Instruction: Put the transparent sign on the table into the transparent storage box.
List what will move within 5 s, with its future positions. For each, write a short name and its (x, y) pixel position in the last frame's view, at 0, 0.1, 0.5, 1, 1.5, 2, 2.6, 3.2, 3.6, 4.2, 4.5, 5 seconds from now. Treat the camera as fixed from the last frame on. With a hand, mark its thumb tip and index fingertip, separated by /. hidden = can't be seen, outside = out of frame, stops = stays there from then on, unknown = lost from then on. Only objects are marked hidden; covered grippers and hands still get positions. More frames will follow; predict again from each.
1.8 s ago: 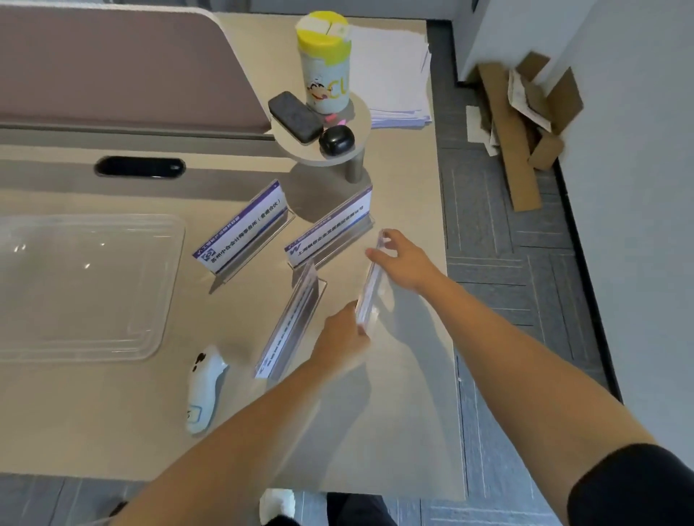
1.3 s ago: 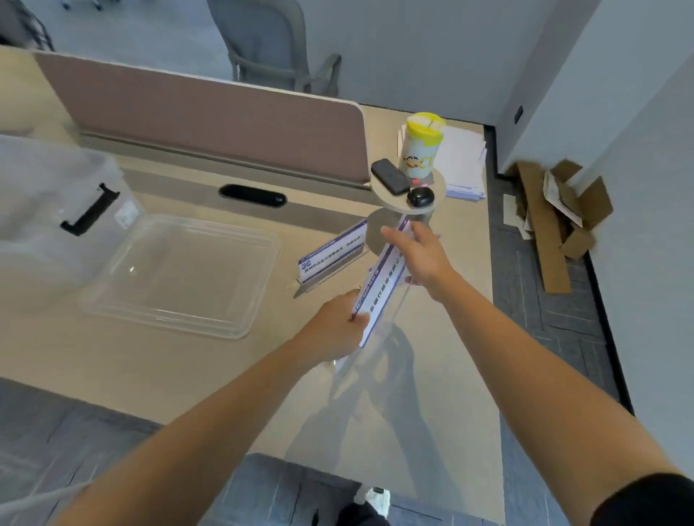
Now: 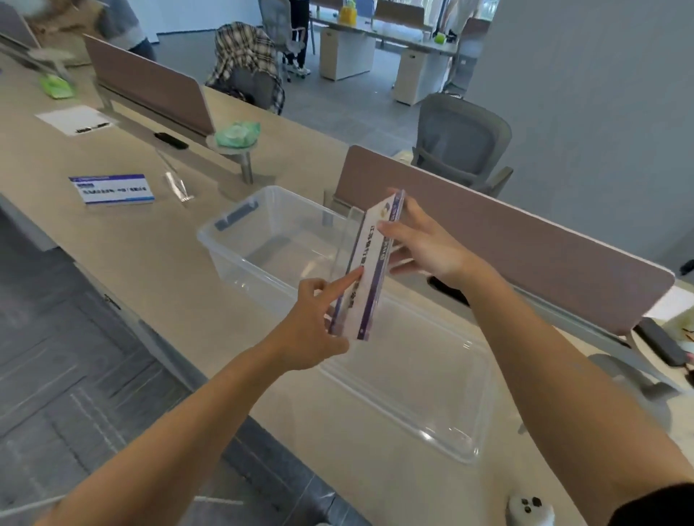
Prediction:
clear acrylic sign with white and purple card: (368, 266) (345, 259) (280, 232) (288, 221) (277, 246) (272, 251) (257, 245) (253, 242) stops
left hand: (352, 337)/(356, 268) (328, 324)/(331, 258) (246, 274)/(250, 226) (226, 230)/(229, 210) (221, 220)/(242, 203) (224, 219)/(241, 202) (225, 220)/(241, 204) (225, 220)/(241, 201) (221, 209)/(240, 204) (281, 259)/(301, 259) (357, 335)/(375, 340) (512, 460)/(527, 468)
right hand: (375, 224)/(384, 191) (355, 225)/(362, 190) (285, 202)/(306, 170) (294, 196)/(309, 181) (280, 222)/(292, 210) (262, 228)/(291, 215) (238, 235)/(266, 218) (234, 234)/(261, 214) (262, 221)/(270, 220) (316, 315)/(327, 322) (418, 436)/(430, 442) outside

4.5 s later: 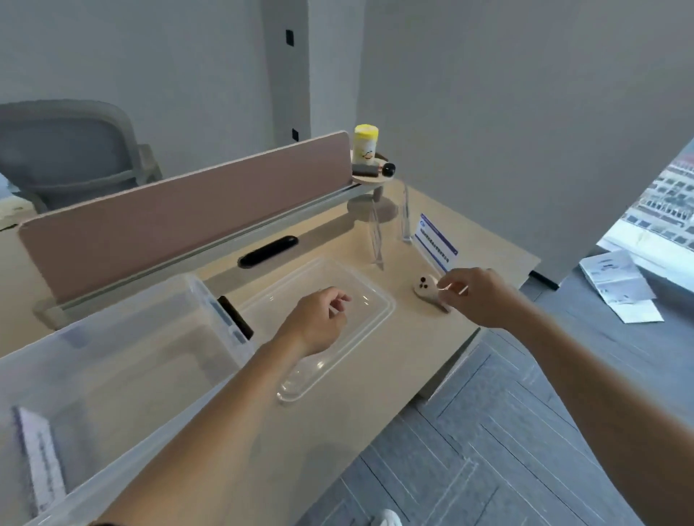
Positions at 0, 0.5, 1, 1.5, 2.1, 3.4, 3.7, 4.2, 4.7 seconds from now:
clear acrylic sign with white and purple card: (435, 245) (435, 245) (435, 245) (438, 244) (440, 238) (379, 296) (291, 322) (122, 396) (29, 414)
left hand: (343, 311)/(351, 300) (434, 262)/(437, 258) (447, 239)/(444, 237) (461, 253)/(444, 252) (454, 250)/(461, 249) (453, 342)/(405, 324) (371, 377)/(308, 357) (205, 456)/(142, 434) outside
right hand: (438, 291)/(437, 289) (513, 237)/(510, 239) (484, 203)/(481, 208) (438, 212)/(431, 212) (434, 215)/(424, 214) (376, 257)/(339, 261) (266, 276)/(241, 293) (68, 358)/(49, 370) outside

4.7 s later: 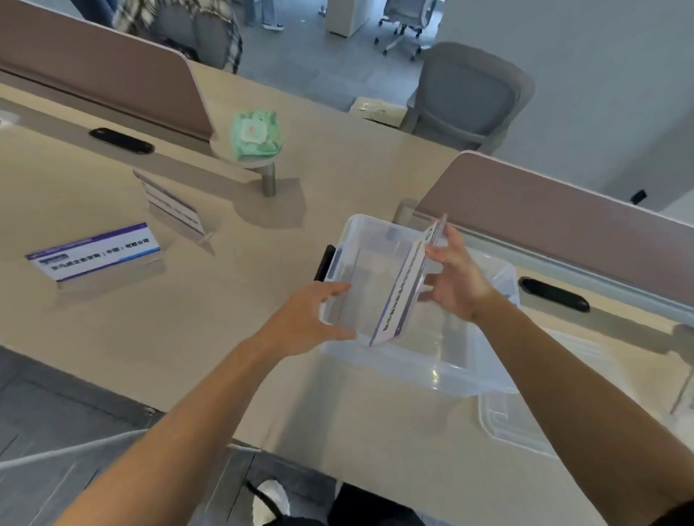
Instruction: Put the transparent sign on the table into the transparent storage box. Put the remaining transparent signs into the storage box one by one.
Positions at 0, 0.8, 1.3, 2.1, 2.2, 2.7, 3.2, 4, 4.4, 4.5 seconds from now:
clear acrylic sign with white and purple card: (408, 282) (391, 298) (389, 303) (368, 296) (368, 295) (366, 298) (363, 292) stops
left hand: (358, 333)/(352, 286) (339, 264)/(353, 248) (338, 266)/(351, 249) (339, 265)/(351, 246) (338, 264)/(352, 247) (339, 265)/(352, 247) (340, 265)/(347, 248) (535, 392)/(547, 398) outside outside
right hand: (422, 251)/(426, 222) (391, 275)/(398, 256) (388, 302)/(399, 269) (359, 303)/(374, 263) (359, 302)/(374, 262) (358, 304)/(372, 265) (377, 287)/(382, 261) (670, 523)/(669, 509) outside outside

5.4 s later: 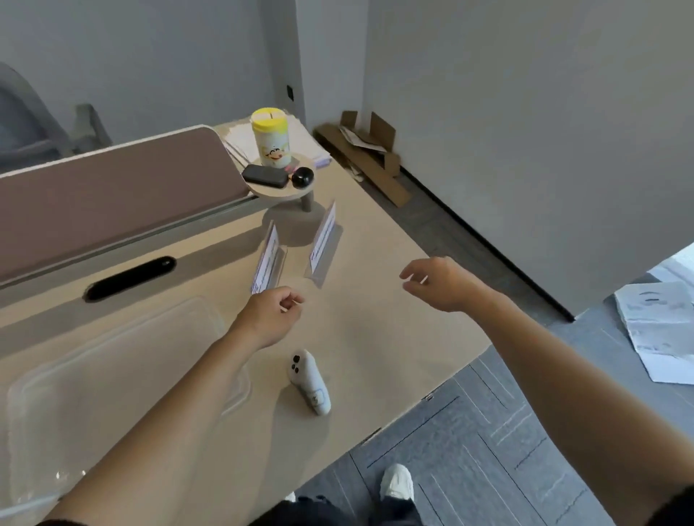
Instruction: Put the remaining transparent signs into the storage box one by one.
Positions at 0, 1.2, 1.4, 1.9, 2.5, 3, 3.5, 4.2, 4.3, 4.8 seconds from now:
clear acrylic sign with white and purple card: (322, 240) (321, 239) (325, 237) (338, 218) (251, 300) (17, 504) outside outside outside outside
left hand: (299, 303)/(305, 300) (323, 274)/(320, 256) (329, 278)/(326, 259) (350, 277)/(348, 256) (283, 341)/(226, 347) outside outside outside outside outside
right hand: (405, 280)/(402, 276) (318, 217)/(317, 208) (319, 214)/(317, 203) (329, 188)/(328, 185) (223, 284)/(211, 250) outside outside outside outside outside

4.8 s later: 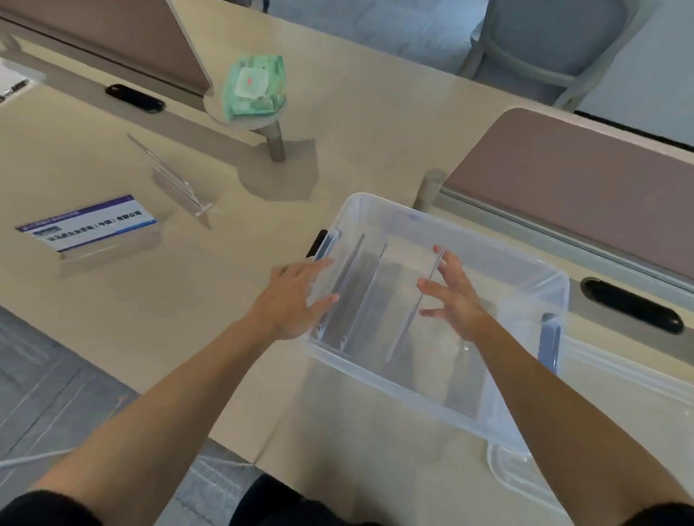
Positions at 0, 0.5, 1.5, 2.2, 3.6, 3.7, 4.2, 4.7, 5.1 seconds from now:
clear acrylic sign with white and purple card: (415, 306) (398, 312) (387, 304) stops
left hand: (337, 293)/(329, 260) (327, 287)/(331, 256) (324, 290)/(331, 257) (324, 291)/(331, 258) outside outside outside outside outside
right hand: (414, 280)/(428, 247) (392, 282)/(410, 262) (367, 314)/(393, 260) (369, 316)/(393, 262) outside outside outside outside outside

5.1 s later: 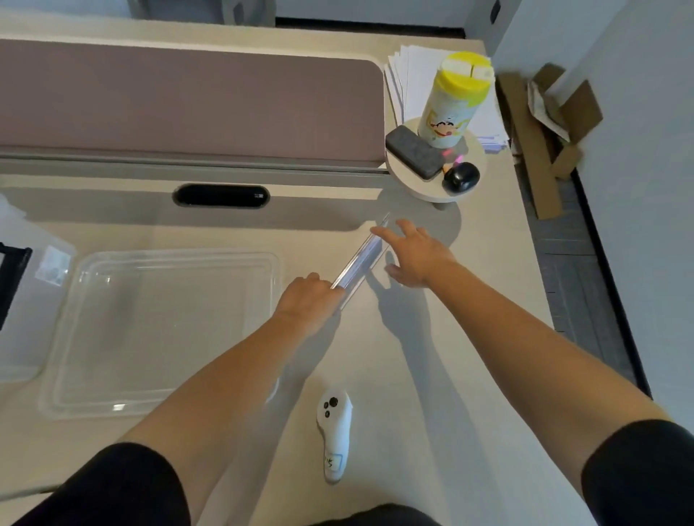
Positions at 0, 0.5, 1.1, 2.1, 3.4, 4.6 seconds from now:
clear acrylic sign with white and purple card: (360, 261) (352, 260) (224, 314) outside outside outside
left hand: (319, 301)/(331, 290) (317, 311)/(335, 294) (154, 400)/(164, 343) outside outside outside
right hand: (387, 267)/(373, 227) (363, 229)/(389, 208) (198, 273)/(244, 236) outside outside outside

